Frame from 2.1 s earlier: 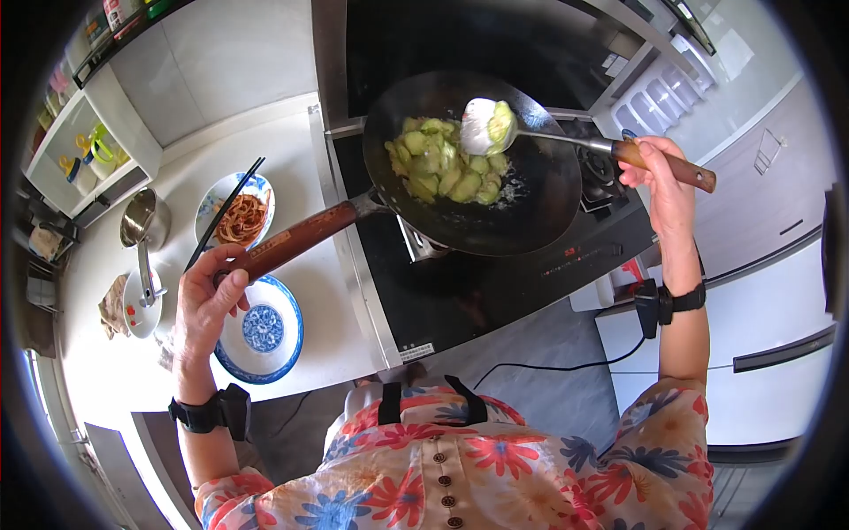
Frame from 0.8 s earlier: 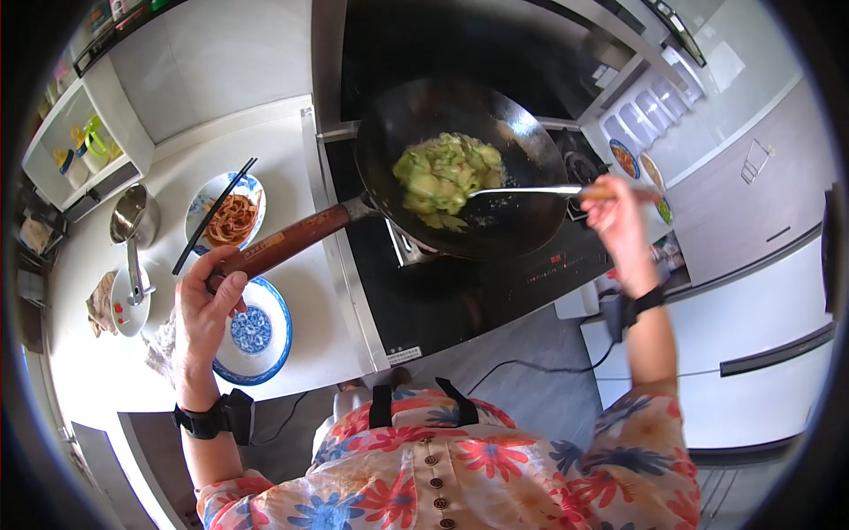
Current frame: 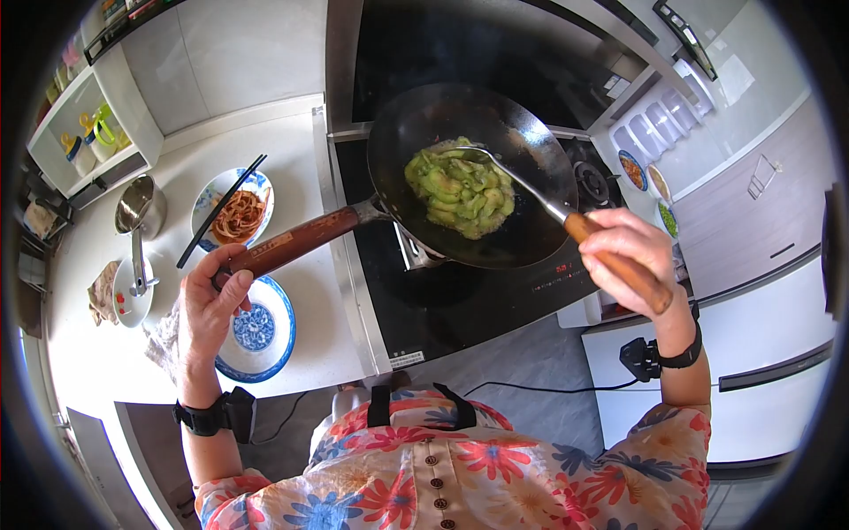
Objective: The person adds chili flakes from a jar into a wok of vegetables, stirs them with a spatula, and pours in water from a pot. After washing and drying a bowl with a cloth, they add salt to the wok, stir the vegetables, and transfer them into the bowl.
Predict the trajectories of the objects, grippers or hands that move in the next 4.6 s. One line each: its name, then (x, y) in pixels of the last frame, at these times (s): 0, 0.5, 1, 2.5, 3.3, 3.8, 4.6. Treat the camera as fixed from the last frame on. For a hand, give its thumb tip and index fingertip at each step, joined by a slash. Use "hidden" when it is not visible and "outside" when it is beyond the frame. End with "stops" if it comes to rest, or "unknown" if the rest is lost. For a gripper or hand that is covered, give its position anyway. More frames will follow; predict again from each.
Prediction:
metal spatula with wooden handle: (547, 204) (558, 208) (570, 212) (593, 197) (572, 191) (588, 164) (545, 139)
left hand: (248, 272)/(244, 249) (248, 272)/(244, 249) (248, 273)/(243, 249) (247, 269)/(244, 247) (246, 270)/(243, 246) (246, 268)/(243, 245) (207, 343)/(202, 324)
right hand: (591, 259)/(592, 246) (617, 256)/(623, 239) (634, 234)/(634, 229) (649, 210)/(645, 207) (636, 157)/(626, 168) (647, 141)/(641, 145) (624, 132)/(613, 128)

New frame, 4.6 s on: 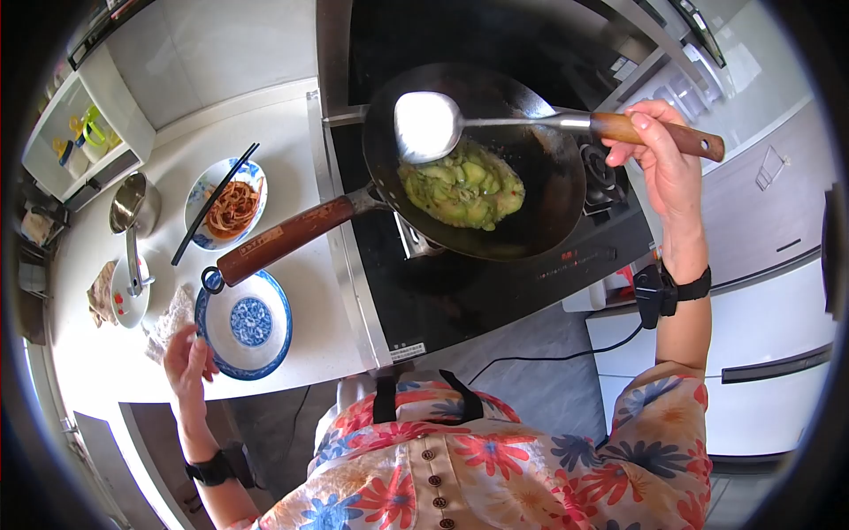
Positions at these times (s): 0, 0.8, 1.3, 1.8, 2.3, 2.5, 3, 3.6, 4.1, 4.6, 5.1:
metal spatula with wooden handle: (554, 122) (599, 200) (580, 191) (585, 181) (605, 194) (625, 182) (605, 168) (601, 191) (602, 188) (609, 190) (616, 181)
white bowl with blue rim and floral center: (245, 323) (257, 318) (322, 306) (325, 312) stops
left hand: (202, 344)/(197, 324) (238, 352)/(235, 342) (288, 337)/(290, 318) (291, 342)/(294, 323) (291, 337)/(294, 319) (294, 333)/(297, 316) stops
right hand: (642, 117)/(629, 112) (677, 211)/(670, 205) (669, 220)/(661, 210) (650, 205)/(644, 199) (670, 213)/(665, 209) (683, 206)/(680, 202) (673, 192)/(668, 185) (666, 204)/(661, 200) (663, 208)/(660, 204) (671, 213)/(667, 207) (679, 195)/(673, 193)

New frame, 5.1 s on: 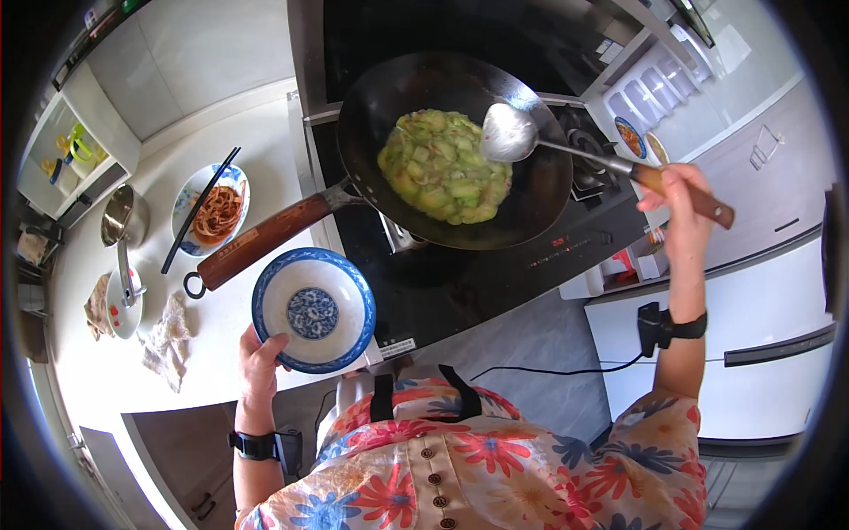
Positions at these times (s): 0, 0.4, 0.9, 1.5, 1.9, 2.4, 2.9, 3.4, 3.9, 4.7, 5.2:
metal spatula with wooden handle: (601, 160) (575, 163) (580, 128) (605, 131) (586, 143) (589, 136) (602, 170) (583, 154) (582, 139) (564, 137) (596, 138)
white bowl with blue rim and floral center: (313, 311) (314, 310) (316, 310) (316, 310) (317, 298) (300, 285) stops
left hand: (283, 337)/(287, 322) (284, 337)/(287, 322) (286, 336)/(288, 322) (286, 335)/(289, 320) (285, 322)/(288, 311) (278, 327)/(282, 328) (446, 371)/(447, 365) (481, 335)/(477, 339) (486, 321)/(487, 327) (475, 327)/(476, 332) (377, 379)/(381, 372)
right hand: (669, 171)/(663, 170) (650, 112)/(639, 127) (640, 115)/(632, 117) (679, 125)/(671, 125) (650, 135)/(643, 132) (673, 149)/(664, 140) (689, 189)/(681, 178) (670, 168)/(659, 158) (659, 141)/(646, 134) (637, 135)/(626, 129) (654, 132)/(645, 130)

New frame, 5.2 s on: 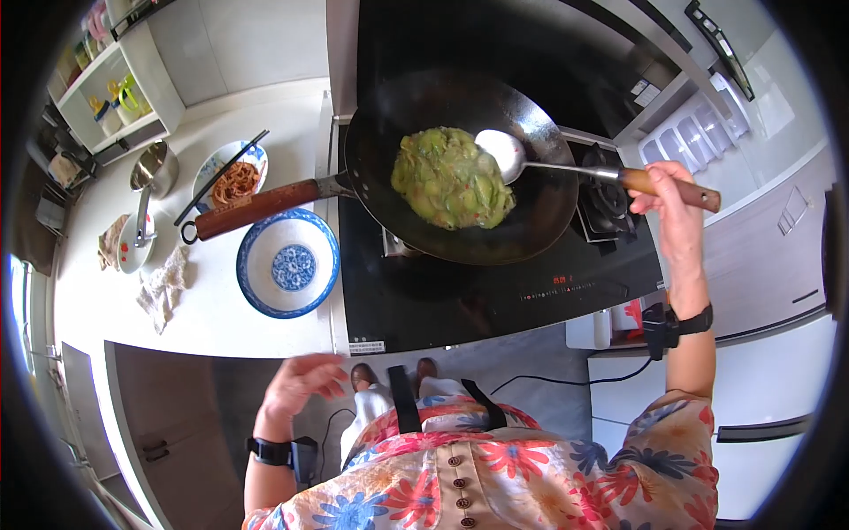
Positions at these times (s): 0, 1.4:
white bowl with blue rim and floral center: (289, 264) (357, 204)
sliced green vegetables: (451, 178) (469, 137)
left hand: (332, 366)/(340, 362) (297, 232)/(314, 228)
right hand: (656, 170)/(649, 169) (694, 215)/(676, 205)

